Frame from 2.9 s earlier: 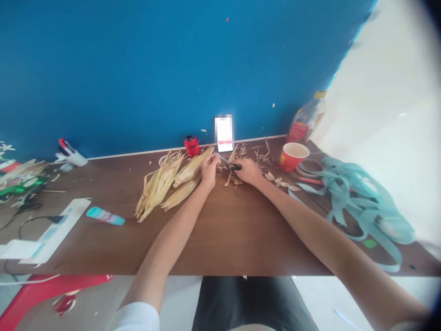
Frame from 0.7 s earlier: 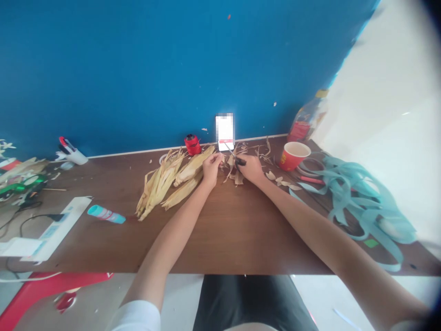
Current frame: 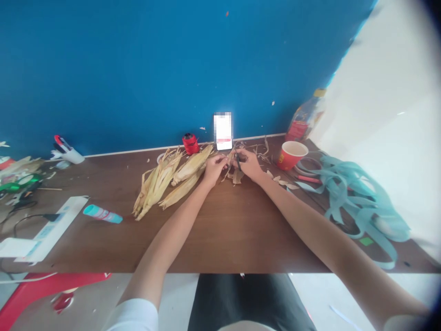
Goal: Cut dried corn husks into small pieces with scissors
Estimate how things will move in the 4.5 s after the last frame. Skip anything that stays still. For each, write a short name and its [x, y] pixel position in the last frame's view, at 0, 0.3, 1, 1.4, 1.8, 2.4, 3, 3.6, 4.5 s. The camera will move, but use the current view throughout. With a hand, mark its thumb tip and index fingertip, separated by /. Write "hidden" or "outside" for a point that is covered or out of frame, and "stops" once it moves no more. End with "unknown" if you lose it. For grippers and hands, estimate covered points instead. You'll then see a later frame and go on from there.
black-handled scissors: [238, 157] [239, 158] [239, 156] [232, 159] [229, 163] stops
small dried corn husk piece: [227, 158] [228, 158] [230, 158] [219, 155] [216, 157] stops
left hand: [229, 158]/[229, 159] [229, 157]/[229, 158] [230, 158]/[231, 159] [220, 155]/[220, 157] [218, 157]/[216, 158] stops
right hand: [232, 162]/[231, 154] [231, 162]/[232, 154] [232, 160]/[233, 154] [231, 166]/[228, 161] [232, 170]/[226, 166] stops

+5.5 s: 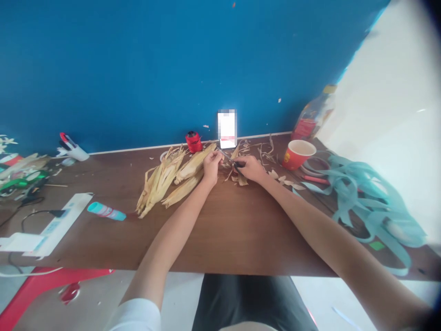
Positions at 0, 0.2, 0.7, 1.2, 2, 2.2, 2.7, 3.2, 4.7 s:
black-handled scissors: [233, 162] [233, 162] [235, 159] [244, 153] [229, 168] [229, 174] stops
small dried corn husk piece: [220, 154] [220, 154] [221, 155] [221, 154] [216, 155] [220, 153] [226, 155] [224, 158] [230, 155]
left hand: [223, 153]/[221, 156] [223, 153]/[221, 156] [223, 153]/[223, 156] [222, 150]/[221, 155] [214, 149]/[216, 155] [220, 149]/[221, 155] [228, 153]/[228, 158] [223, 153]/[224, 146] [228, 154]/[232, 156]
right hand: [237, 168]/[231, 167] [236, 168]/[231, 166] [238, 166]/[232, 162] [243, 160]/[244, 151] [237, 172]/[237, 164] [241, 167]/[239, 168] [226, 159]/[228, 163] [225, 160]/[226, 164] [232, 160]/[228, 165]

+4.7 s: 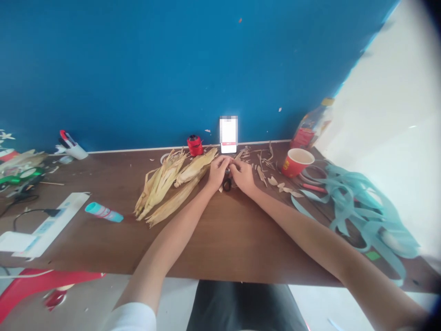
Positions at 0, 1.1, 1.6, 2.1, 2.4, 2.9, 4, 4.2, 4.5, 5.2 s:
right hand: [233, 165]/[228, 170] [234, 165]/[229, 171] [235, 165]/[231, 170] [235, 165]/[234, 172] [235, 165]/[232, 170] [235, 165]/[231, 169] [235, 166]/[230, 170] [236, 167]/[232, 172] [236, 166]/[238, 172] [237, 165]/[235, 173]

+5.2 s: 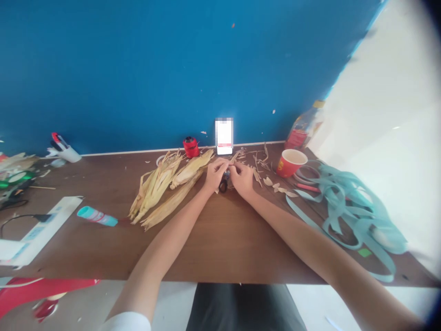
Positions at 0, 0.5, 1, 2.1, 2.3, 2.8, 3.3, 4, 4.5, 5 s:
right hand: [233, 167]/[232, 174] [233, 165]/[229, 170] [233, 165]/[230, 171] [230, 168]/[228, 158] [232, 167]/[230, 158] [235, 165]/[233, 159] [231, 166]/[231, 158] [234, 164]/[231, 162] stops

